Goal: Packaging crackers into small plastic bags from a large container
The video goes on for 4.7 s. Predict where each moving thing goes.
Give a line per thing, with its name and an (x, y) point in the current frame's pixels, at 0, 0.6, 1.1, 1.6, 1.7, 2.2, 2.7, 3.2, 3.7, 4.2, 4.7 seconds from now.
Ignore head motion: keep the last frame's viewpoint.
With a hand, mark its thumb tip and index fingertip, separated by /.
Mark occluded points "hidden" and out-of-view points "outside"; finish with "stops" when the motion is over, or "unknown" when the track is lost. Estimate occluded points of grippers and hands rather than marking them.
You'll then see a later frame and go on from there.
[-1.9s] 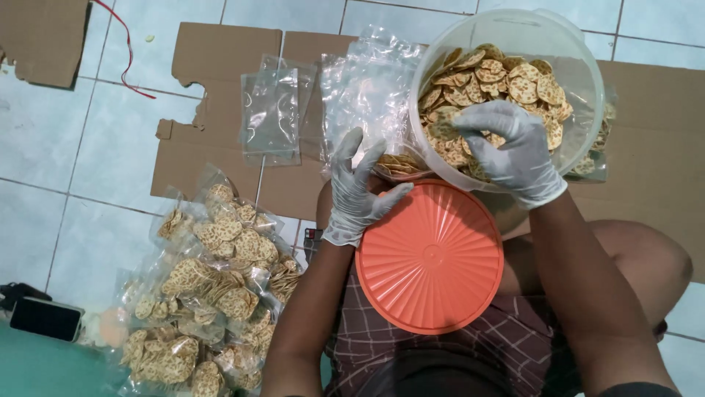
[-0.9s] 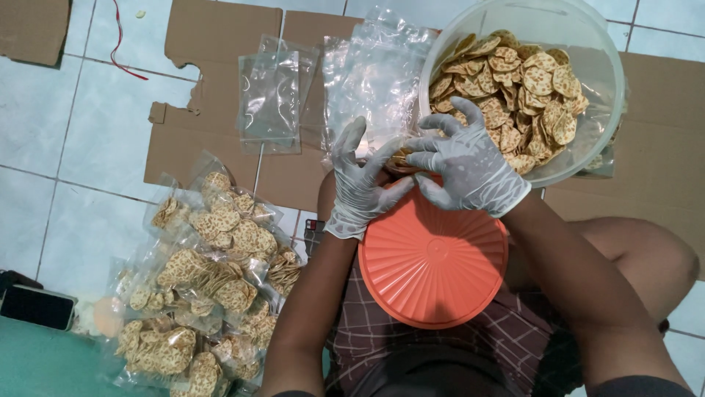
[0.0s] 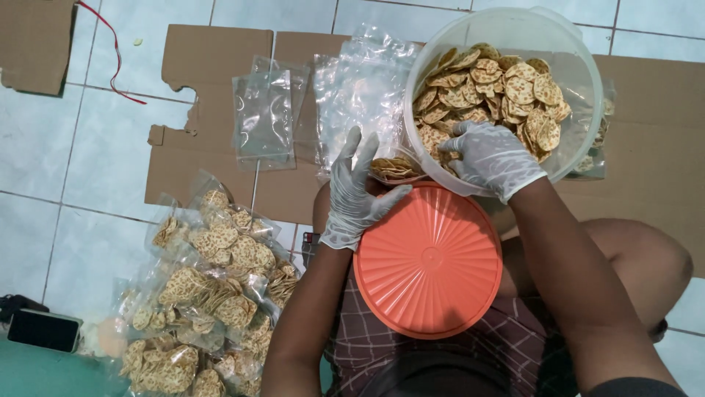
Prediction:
left hand: (410, 185)/(373, 136) (410, 184)/(380, 140) (407, 185)/(386, 150) (407, 185)/(384, 170) (408, 188)/(386, 174) (407, 192)/(386, 177) (407, 191)/(387, 167) (412, 194)/(392, 156) (413, 196)/(392, 153) (414, 194)/(390, 151) (414, 192)/(387, 149)
right hand: (450, 164)/(440, 146) (451, 168)/(435, 154) (454, 175)/(450, 150) (473, 155)/(476, 146) (473, 147)/(475, 140) (476, 149)/(480, 149) (479, 148)/(481, 144) (463, 161)/(448, 138) (458, 163)/(461, 155) (453, 149)/(450, 145) (456, 136)/(446, 137)

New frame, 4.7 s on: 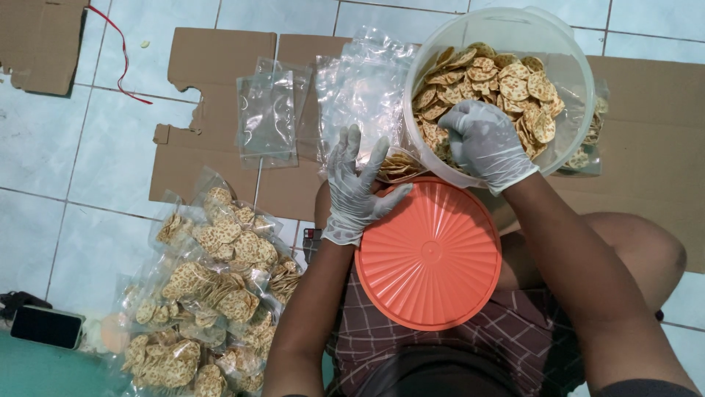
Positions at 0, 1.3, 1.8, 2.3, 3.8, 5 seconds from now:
small clear plastic bag of stacked crackers: (400, 165) (389, 168) (395, 167) (399, 168) (395, 165) (383, 168)
round speckled cracker: (438, 131) (391, 162) hidden hidden hidden hidden
round speckled cracker: hidden hidden hidden hidden (437, 134) (383, 165)
left hand: (413, 184)/(387, 141) (410, 183)/(384, 140) (412, 185)/(384, 139) (412, 184)/(394, 151) (409, 185)/(378, 140) (406, 183)/(373, 142)
right hand: (453, 130)/(444, 131) (409, 177)/(397, 167) (450, 130)/(439, 113) (451, 160)/(432, 145) (450, 135)/(437, 132) (410, 184)/(385, 167)

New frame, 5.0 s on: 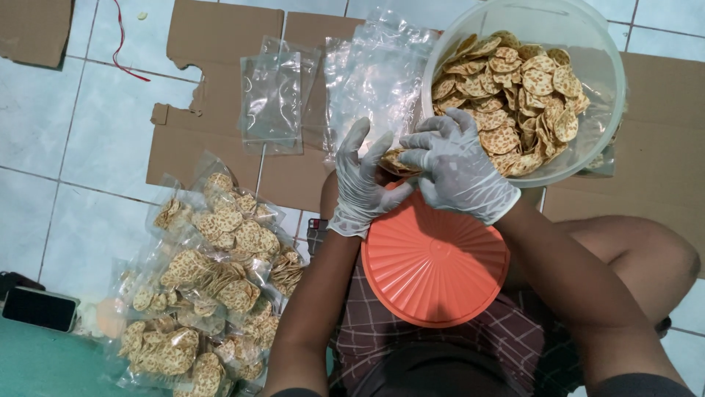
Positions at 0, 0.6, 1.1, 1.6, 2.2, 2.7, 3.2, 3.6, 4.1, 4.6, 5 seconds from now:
small clear plastic bag of stacked crackers: (398, 161) (412, 160) (412, 160) (412, 156) (414, 157) (414, 157) (415, 158) (417, 159) (414, 157) (409, 158) (405, 158)
round speckled cracker: hidden hidden hidden hidden hidden hidden hidden hidden (447, 117) (414, 148) (409, 152)
left hand: (420, 178)/(389, 134) (425, 177)/(405, 149) (427, 176)/(403, 139) (425, 174)/(400, 137) (424, 175)/(405, 147) (423, 174)/(400, 139) (424, 177)/(411, 141) (420, 177)/(410, 148) (423, 178)/(406, 139) (421, 175)/(403, 138) (419, 176)/(399, 147)
right hand: (424, 179)/(400, 161) (465, 148)/(454, 139) (462, 157)/(460, 126) (464, 161)/(456, 143) (475, 145)/(453, 117) (474, 146)/(468, 119) (487, 133)/(484, 131) (478, 126)/(469, 119) (462, 119)/(455, 122) (436, 145)/(424, 137) (435, 162)/(420, 161)

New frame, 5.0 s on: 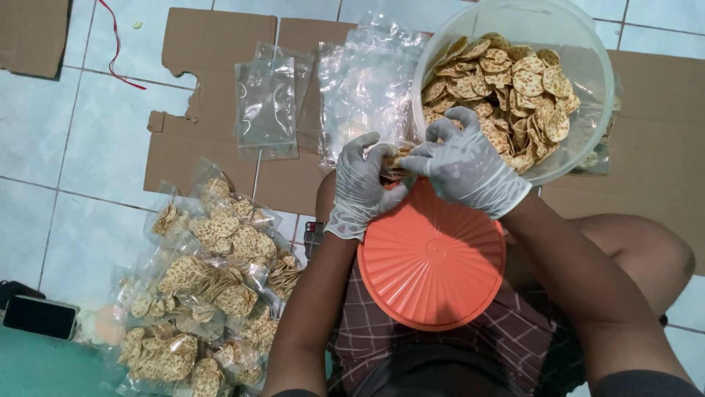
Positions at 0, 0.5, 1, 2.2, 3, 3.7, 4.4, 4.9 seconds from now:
round speckled cracker: hidden hidden hidden hidden hidden (452, 117) (405, 143) (400, 153)
left hand: (412, 178)/(391, 150) (411, 177)/(390, 159) (414, 178)/(403, 145) (418, 181)/(401, 147) (389, 172)/(395, 158) (419, 178)/(391, 134) (415, 177)/(387, 132) (413, 176)/(394, 139)
right hand: (427, 164)/(411, 164) (429, 145)/(423, 147) (461, 135)/(456, 122) (455, 152)/(451, 148) (457, 146)/(456, 142) (462, 117)/(456, 95) (415, 145)/(404, 123) (411, 147)/(399, 123)

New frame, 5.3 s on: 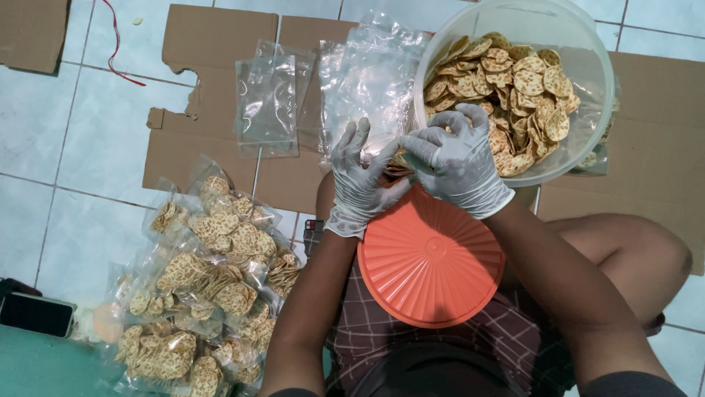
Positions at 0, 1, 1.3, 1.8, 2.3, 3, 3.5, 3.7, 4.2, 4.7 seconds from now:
round speckled cracker: hidden hidden hidden (448, 109) (421, 135) (400, 156) hidden hidden hidden hidden
left hand: (416, 172)/(400, 140) (419, 177)/(412, 156) (422, 175)/(414, 160) (422, 181)/(400, 132) (420, 178)/(393, 134) (414, 176)/(397, 141) (419, 176)/(401, 152) (421, 175)/(401, 152) (412, 170)/(394, 160) (416, 170)/(390, 154)
right hand: (405, 151)/(405, 144) (455, 155)/(452, 143) (456, 142)/(458, 138) (465, 114)/(459, 98) (436, 144)/(420, 118) (412, 156)/(402, 138) (461, 137)/(451, 118) (458, 155)/(437, 133) (454, 156)/(440, 133) (464, 146)/(444, 119)

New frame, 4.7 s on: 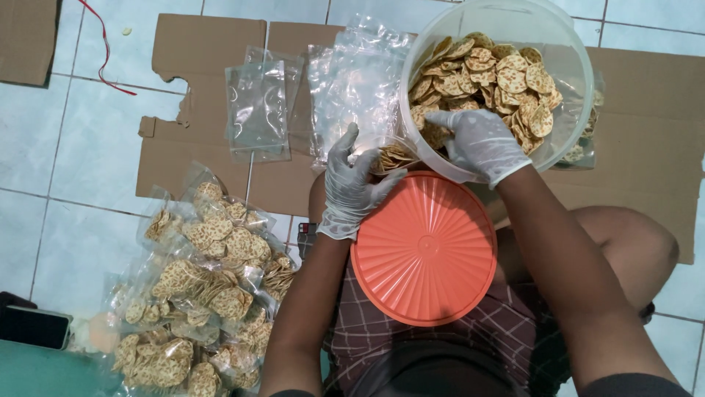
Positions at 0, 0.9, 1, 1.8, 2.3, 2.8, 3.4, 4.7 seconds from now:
round speckled cracker: (434, 135) (402, 137) (396, 147) (387, 152) hidden hidden hidden hidden
left hand: (404, 169)/(379, 155) (409, 176)/(368, 127) (407, 175)/(364, 127) (406, 175)/(380, 133) (406, 172)/(377, 127) (406, 174)/(388, 135) (395, 166)/(383, 145) (398, 173)/(370, 140)
right hand: (452, 144)/(431, 119) (414, 138)/(411, 135) (412, 139)/(403, 126) (394, 149)/(387, 140) (443, 158)/(432, 135) (444, 158)/(429, 152) (437, 163)/(427, 154) (451, 166)/(436, 158)

